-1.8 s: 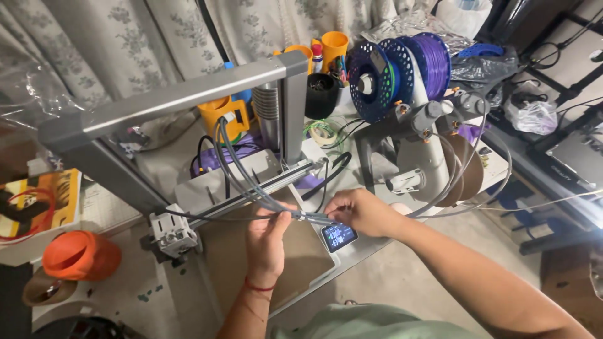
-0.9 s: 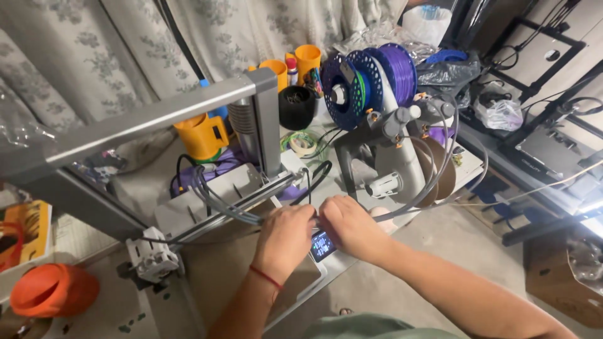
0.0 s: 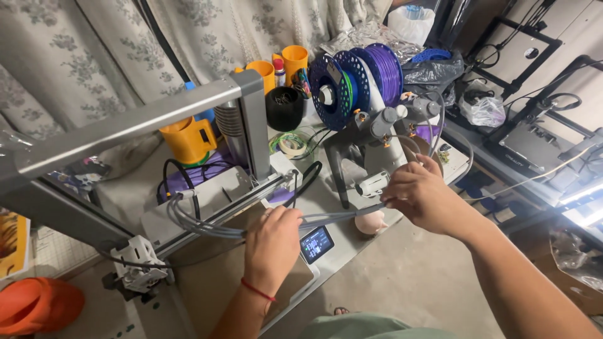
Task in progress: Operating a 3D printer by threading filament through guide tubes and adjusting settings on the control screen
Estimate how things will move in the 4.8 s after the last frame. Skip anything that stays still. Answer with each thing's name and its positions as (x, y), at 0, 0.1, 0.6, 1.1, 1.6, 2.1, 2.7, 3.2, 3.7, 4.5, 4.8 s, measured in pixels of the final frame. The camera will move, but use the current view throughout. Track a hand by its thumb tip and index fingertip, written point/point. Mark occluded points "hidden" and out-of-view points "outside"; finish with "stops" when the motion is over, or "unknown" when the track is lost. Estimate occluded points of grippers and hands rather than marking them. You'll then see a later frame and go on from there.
bundle of grey filament guide tubes: (306, 221) (308, 221) (274, 235) (278, 234) (293, 238) (294, 240) (291, 236) (291, 238) (291, 238) (295, 242) (296, 244)
left hand: (296, 218)/(298, 221) (297, 219)/(301, 217) (333, 215)/(332, 221) (338, 215)/(338, 218) (369, 203)/(370, 203) (360, 209)/(358, 211) (355, 211)/(354, 212) (356, 213)/(355, 214) (357, 212)/(357, 214) (363, 213)/(362, 214) (362, 212)/(361, 212)
right hand: (386, 206)/(384, 205) (386, 202)/(385, 202) (382, 199)/(380, 199) (400, 187)/(391, 193) (390, 194)/(383, 195) (365, 93)/(361, 100) (339, 90)/(349, 99) (335, 65)/(332, 60) (359, 87)/(352, 92) (381, 35)/(380, 43) (391, 37)/(408, 47)

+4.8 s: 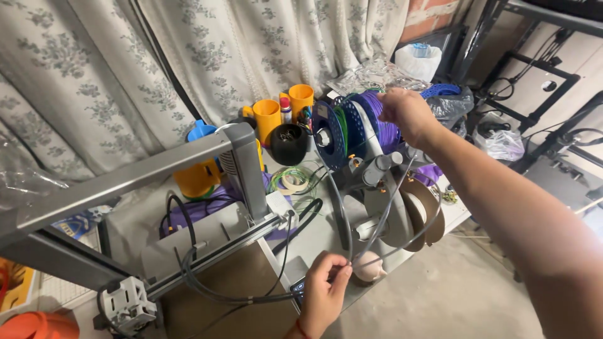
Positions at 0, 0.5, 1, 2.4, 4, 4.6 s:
left hand: (347, 267)/(347, 266) (346, 268)/(346, 267) (354, 279)/(350, 277) (364, 284)/(364, 281) (340, 281)/(341, 280) (351, 280)/(353, 277)
right hand: (378, 95)/(393, 105) (387, 91)/(389, 98) (335, 118)/(342, 124) (338, 141)/(362, 142) (289, 148)/(291, 145) (311, 92)/(311, 85)

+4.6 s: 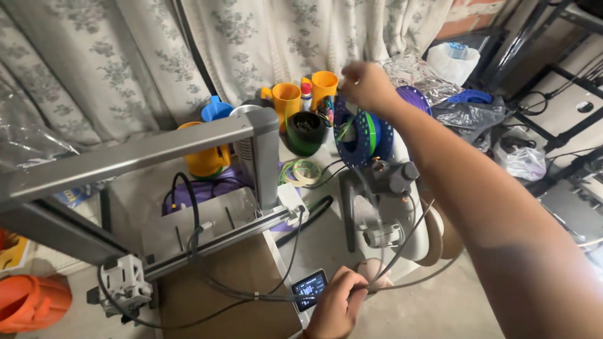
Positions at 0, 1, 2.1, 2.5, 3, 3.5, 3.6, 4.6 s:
bundle of grey filament guide tubes: (285, 299) (401, 245) stops
blue perforated spool of green filament: (360, 135) (358, 133) (348, 135) (348, 135) (348, 134) (345, 134) (345, 133) (352, 131)
left hand: (361, 289)/(364, 287) (362, 154)/(338, 131) (348, 152)/(337, 133) (353, 154)/(341, 136) (355, 156)/(346, 138) (350, 157)/(340, 138) (349, 158)/(341, 140) (356, 159)/(340, 137)
right hand: (344, 81)/(345, 74) (395, 146)/(387, 122) (338, 108)/(339, 108) (342, 109)/(342, 109) (343, 107)/(336, 105) (339, 114)/(341, 109) (342, 113)/(340, 111) (356, 88)/(358, 86)

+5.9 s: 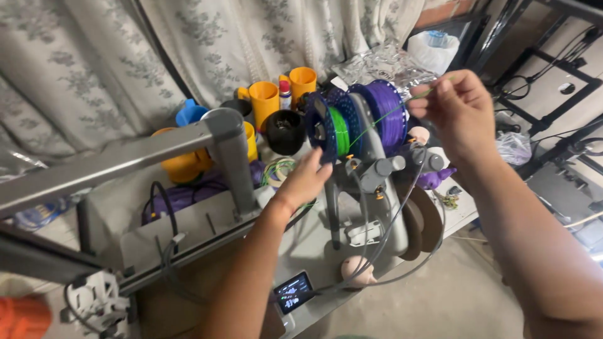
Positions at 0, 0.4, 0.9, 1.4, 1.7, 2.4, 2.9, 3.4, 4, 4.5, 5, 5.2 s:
bundle of grey filament guide tubes: (320, 291) (320, 291) (324, 292) (342, 293) (341, 286) (335, 275) (323, 284) (333, 284) stops
loose strand of green filament: (388, 113) (392, 127) (416, 159) (403, 191) (386, 206) (368, 209) (379, 198) (378, 199) (375, 205) (377, 206) (370, 205) (368, 204)
left hand: (330, 166)/(322, 150) (273, 280)/(276, 274) (369, 203)/(371, 183) (362, 232)/(381, 207) (383, 219)/(379, 203) (359, 191)/(355, 206) (335, 196)/(344, 180) (353, 212)/(366, 198) (357, 212)/(367, 206) (368, 210)/(368, 213) (365, 207)/(367, 213) (358, 213)/(360, 218)
right hand: (441, 81)/(436, 86) (463, 89)/(456, 97) (448, 139)/(444, 137) (406, 200)/(401, 192) (386, 217)/(385, 212) (372, 211)/(371, 213) (385, 199)/(382, 197) (389, 197)/(385, 195) (379, 211)/(382, 198) (374, 211)/(375, 197) (369, 207)/(366, 206) (374, 203)/(371, 205)

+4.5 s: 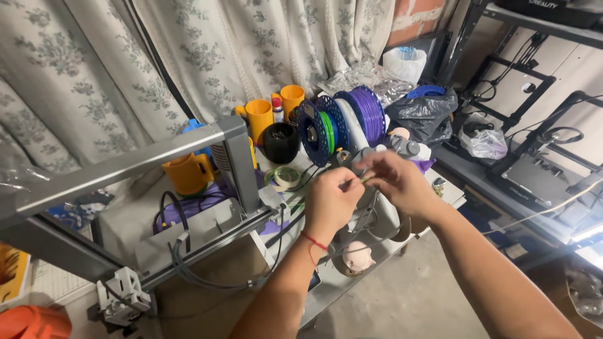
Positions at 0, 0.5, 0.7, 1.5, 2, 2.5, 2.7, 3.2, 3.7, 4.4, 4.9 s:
bundle of grey filament guide tubes: (334, 252) (335, 252) (334, 252) (262, 278) (261, 281) (259, 282) (258, 282) (258, 281) (260, 282) stops
loose strand of green filament: (364, 179) (358, 179) (357, 180) (344, 183) (341, 189) (343, 189) (350, 182) (353, 179) (356, 181) (352, 184) (351, 181)
left hand: (357, 184)/(357, 187) (354, 180)/(356, 185) (349, 184)/(350, 189) (341, 189)/(344, 192) (336, 192)/(337, 197) (335, 195)/(335, 207) (331, 193)/(333, 205) (332, 198)/(337, 205) (335, 197)/(343, 200) (339, 192)/(343, 196) (333, 192)/(343, 179)
right hand: (362, 184)/(361, 171) (358, 181)/(355, 180) (361, 178)/(360, 180) (346, 187)/(344, 189) (342, 188)/(338, 188) (347, 190)/(345, 192) (355, 181)/(356, 178) (359, 178)/(359, 179) (363, 179)/(361, 176) (355, 181)/(355, 186) (357, 178)/(356, 181)

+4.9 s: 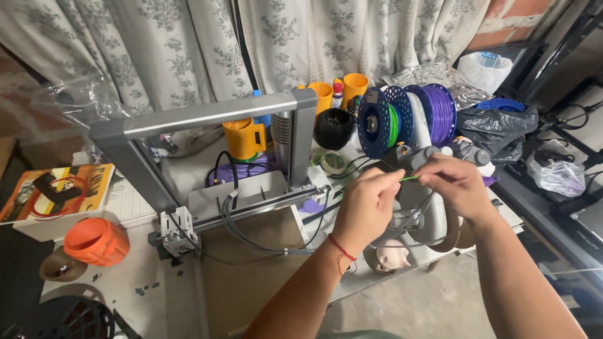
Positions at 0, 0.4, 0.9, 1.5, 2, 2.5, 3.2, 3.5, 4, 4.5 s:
left hand: (392, 183)/(405, 172) (393, 183)/(391, 180) (397, 183)/(398, 184) (402, 183)/(399, 183) (393, 182)/(401, 178) (394, 184)/(400, 183) (389, 188)/(394, 189) (390, 186)/(397, 187) stops
right hand: (418, 176)/(415, 179) (412, 173)/(406, 176) (413, 180)/(414, 178) (422, 180)/(422, 177) (422, 179)/(420, 176) (420, 180)/(420, 172) (418, 182)/(417, 185) (412, 186)/(409, 179) (409, 179)/(408, 181) (414, 179)/(412, 181)

